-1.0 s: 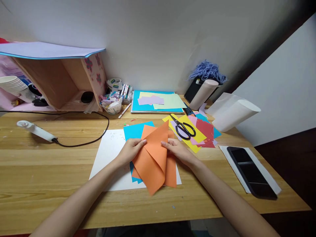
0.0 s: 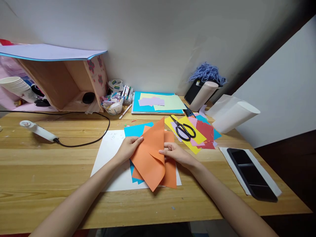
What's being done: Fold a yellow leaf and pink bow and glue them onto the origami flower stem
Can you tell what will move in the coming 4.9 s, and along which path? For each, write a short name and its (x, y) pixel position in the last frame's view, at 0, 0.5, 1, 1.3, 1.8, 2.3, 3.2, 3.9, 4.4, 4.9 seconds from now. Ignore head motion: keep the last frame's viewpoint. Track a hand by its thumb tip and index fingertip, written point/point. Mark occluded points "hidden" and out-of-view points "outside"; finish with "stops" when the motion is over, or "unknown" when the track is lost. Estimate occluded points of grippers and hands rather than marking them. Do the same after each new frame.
orange paper sheet: (151, 155) (151, 150) (149, 147) (149, 147) (151, 154) (152, 164) (150, 169) (150, 168) (152, 167) (157, 175)
left hand: (144, 138)/(140, 147) (141, 136)/(141, 145) (140, 135)/(140, 143) (139, 134)/(139, 142) (144, 139)/(141, 148) (148, 144)/(144, 153) (149, 146)/(140, 154) (149, 146)/(139, 154) (150, 145)/(143, 154) (169, 140)/(163, 139)
right hand: (159, 152)/(154, 149) (159, 147)/(161, 151) (161, 153)/(164, 154) (161, 156)/(162, 152) (161, 156)/(156, 146) (165, 141)/(164, 139) (175, 131)/(176, 135) (173, 132)/(173, 142) (166, 139)/(167, 147) (163, 141)/(168, 149)

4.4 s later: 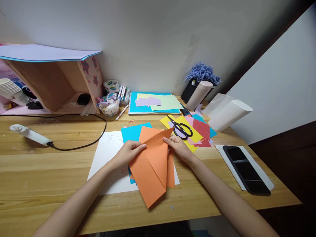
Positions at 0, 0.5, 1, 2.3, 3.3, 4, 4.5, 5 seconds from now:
orange paper sheet: (151, 168) (156, 175) (154, 148) (125, 156) (126, 164) stops
orange paper sheet: (171, 171) (171, 171) (171, 171) (159, 155) (166, 153) (160, 162) (160, 164) (160, 165)
left hand: (147, 145)/(140, 155) (167, 140)/(160, 139) (156, 116)/(147, 122) (126, 119)/(125, 124) (146, 139)/(147, 123) (145, 130)/(146, 130) stops
right hand: (163, 139)/(165, 147) (161, 141)/(166, 149) (163, 138)/(166, 146) (169, 136)/(168, 134) (175, 129)/(173, 130) (161, 160)/(152, 146) (158, 162)/(150, 146) (158, 162)/(150, 147)

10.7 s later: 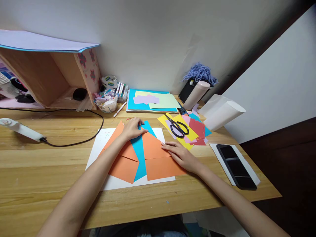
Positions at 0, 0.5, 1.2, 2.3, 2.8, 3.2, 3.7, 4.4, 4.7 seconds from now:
orange paper sheet: (159, 159) (160, 158) (158, 160) (153, 168) (154, 156) (148, 137) (139, 124) (146, 129) (153, 143)
left hand: (147, 130)/(143, 125) (148, 130)/(144, 125) (142, 126)/(141, 127) (151, 128)/(149, 124) (149, 119)/(146, 115) (135, 109)/(130, 106) (118, 100)/(112, 98) (133, 99)/(128, 96) (139, 118)/(136, 110)
right hand: (171, 152)/(161, 147) (187, 161)/(176, 156) (155, 141)/(152, 138) (152, 133)/(153, 133) (152, 130)/(154, 132) (156, 129)/(157, 132) (164, 124)/(164, 127) (161, 125)/(156, 122) (166, 130)/(163, 131)

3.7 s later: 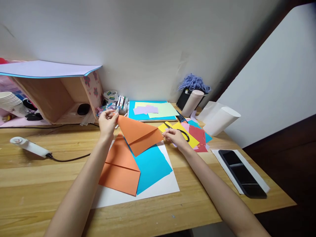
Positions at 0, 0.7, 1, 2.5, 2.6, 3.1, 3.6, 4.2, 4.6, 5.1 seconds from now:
orange paper sheet: (140, 134) (147, 139) (155, 153) (141, 111) (144, 112) (151, 117) (151, 117) (150, 117) (152, 120) (154, 122)
black scissors: (175, 132) (175, 132) (175, 132) (171, 146) (170, 147) (170, 147) (169, 147) stops
left hand: (119, 114)/(114, 112) (133, 113)/(129, 110) (139, 129)/(136, 122) (131, 115)/(128, 125) (134, 116)/(132, 125) (141, 119)/(139, 127) (140, 119)/(137, 128) (140, 120)/(136, 128) (143, 121)/(138, 130) (145, 122)/(143, 130)
right hand: (163, 133)/(164, 136) (160, 135)/(156, 132) (165, 140)/(163, 140) (179, 147)/(163, 150) (177, 148)/(163, 152) (177, 147)/(165, 153) (174, 148)/(166, 153) (165, 147)/(166, 152) (172, 147)/(164, 153) (168, 146)/(163, 152)

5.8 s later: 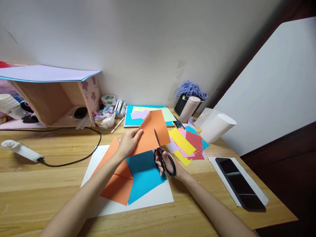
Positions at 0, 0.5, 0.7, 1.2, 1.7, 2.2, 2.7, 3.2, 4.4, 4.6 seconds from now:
orange paper sheet: (150, 133) (150, 133) (150, 133) (151, 136) (146, 143) (147, 146) (145, 146) (148, 150) (144, 162) (144, 162)
left hand: (143, 130)/(139, 139) (143, 130)/(141, 138) (143, 131)/(141, 139) (146, 133)/(142, 142) (142, 130)/(141, 138) (144, 132)/(141, 141) (144, 132)/(141, 141) (148, 135)/(144, 144) stops
right hand: (165, 152)/(156, 158) (159, 151)/(157, 157) (160, 151)/(157, 158) (159, 151)/(159, 160) (157, 153)/(158, 161) (160, 154)/(158, 164) (158, 155)/(156, 163) (160, 152)/(156, 164) (156, 156)/(152, 168) (153, 158)/(150, 163)

